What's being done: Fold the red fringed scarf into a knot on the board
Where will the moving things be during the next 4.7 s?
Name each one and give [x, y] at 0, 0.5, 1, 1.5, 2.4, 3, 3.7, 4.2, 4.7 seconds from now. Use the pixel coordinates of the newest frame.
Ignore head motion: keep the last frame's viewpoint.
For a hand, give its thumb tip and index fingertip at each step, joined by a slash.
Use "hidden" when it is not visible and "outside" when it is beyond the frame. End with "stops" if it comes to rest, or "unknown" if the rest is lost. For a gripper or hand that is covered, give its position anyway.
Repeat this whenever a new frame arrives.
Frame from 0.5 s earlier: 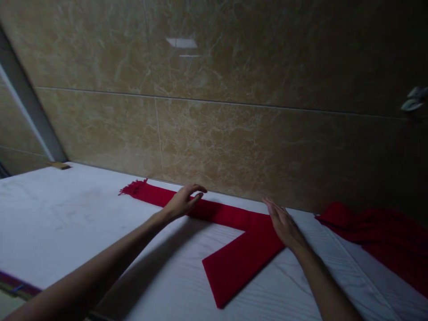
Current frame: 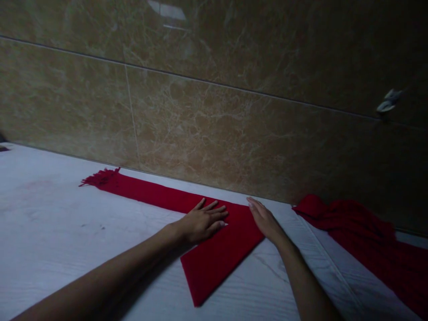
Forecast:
red fringed scarf: [227, 230] [216, 219] [217, 218] [218, 215] [218, 217] [220, 221] [222, 230] [222, 218] [222, 216]
left hand: [222, 225]/[229, 217] [255, 209]/[246, 208] [259, 211]/[252, 205] [259, 210]/[251, 210] [258, 209]/[253, 215] [255, 208]/[250, 210] [243, 213]/[246, 209] [187, 200]/[190, 191] [118, 177]/[115, 174]
right hand: [250, 203]/[244, 199] [255, 202]/[248, 202] [257, 200]/[249, 201] [256, 200]/[249, 201] [258, 200]/[256, 208] [259, 199]/[259, 212] [258, 202]/[261, 213] stops

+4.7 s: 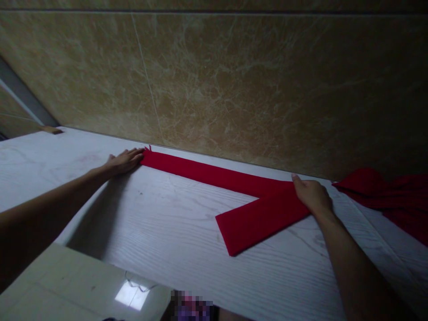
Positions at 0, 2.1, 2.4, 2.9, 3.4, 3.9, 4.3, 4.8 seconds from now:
red fringed scarf: [247, 189] [250, 193] [249, 191] [246, 190] [244, 194] [251, 192] [249, 192] [252, 206]
left hand: [146, 151]/[144, 150] [170, 160]/[176, 156] [121, 151]/[122, 148] unknown
right hand: [293, 176]/[294, 189] [275, 185]/[271, 180] [284, 192]/[268, 186] [270, 182]/[265, 177] [267, 184]/[264, 179] [267, 185]/[263, 178] [266, 185]/[261, 180] [252, 165]/[253, 171]

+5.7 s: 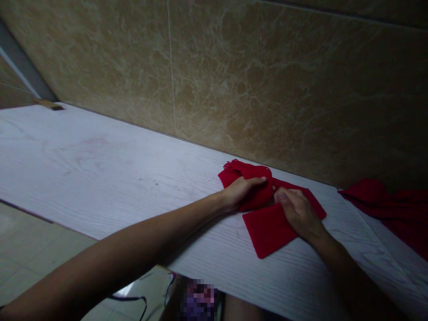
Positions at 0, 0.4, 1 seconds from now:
left hand: [268, 179]/[273, 185] [281, 208]/[281, 199] [280, 202]/[275, 198]
right hand: [277, 192]/[277, 206] [287, 185]/[285, 199] [305, 254]/[291, 245]

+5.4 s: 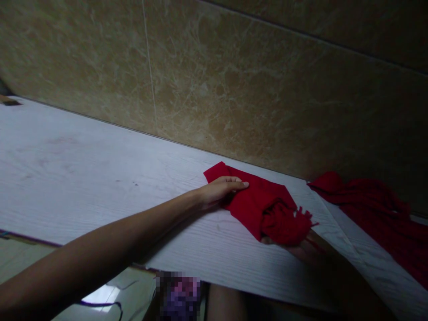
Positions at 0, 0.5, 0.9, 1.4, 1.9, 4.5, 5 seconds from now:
red fringed scarf: [255, 198] [260, 204] [257, 207] [254, 218] [255, 215] [241, 204] [239, 204]
left hand: [254, 185]/[240, 189] [258, 190]/[245, 194] [260, 197]/[246, 197] [255, 212]/[237, 213] [252, 206]/[240, 203] [214, 162]/[210, 159] [214, 161]/[210, 159]

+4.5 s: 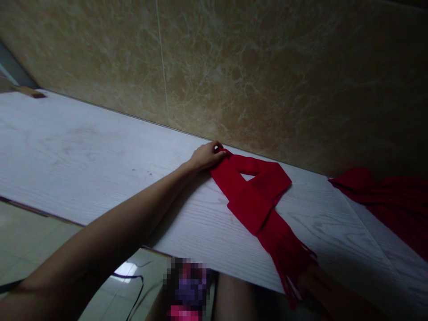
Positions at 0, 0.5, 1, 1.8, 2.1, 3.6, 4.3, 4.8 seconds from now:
red fringed scarf: [254, 198] [253, 197] [255, 202] [244, 197] [246, 194] [250, 202] stops
left hand: [226, 153]/[221, 150] [226, 153]/[222, 150] [223, 144]/[222, 142] [236, 154]/[219, 159] [234, 151]/[217, 157] [235, 153]/[226, 153] [237, 153]/[233, 148] [254, 178]/[250, 171]
right hand: [311, 304]/[289, 288] [275, 257]/[266, 238] [325, 231]/[315, 231] [275, 164]/[279, 178] [278, 162]/[282, 174] [287, 163]/[285, 171] [282, 162]/[280, 162] [266, 171]/[265, 165]

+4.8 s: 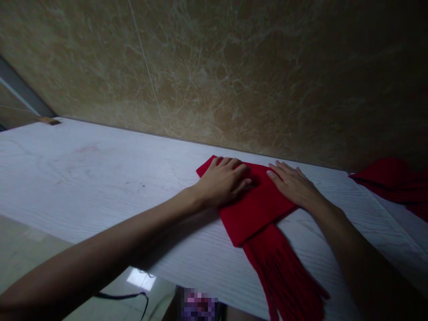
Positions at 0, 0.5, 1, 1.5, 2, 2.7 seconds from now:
left hand: [250, 183]/[247, 175] [252, 200]/[247, 189] [267, 185]/[264, 183] [286, 185]/[274, 190] [295, 189]/[286, 193] [286, 194]/[274, 188]
right hand: [268, 173]/[268, 166] [268, 172]/[267, 166] [271, 171]/[268, 167] [291, 156]/[273, 162] [283, 162]/[271, 168] [278, 167]/[269, 169]

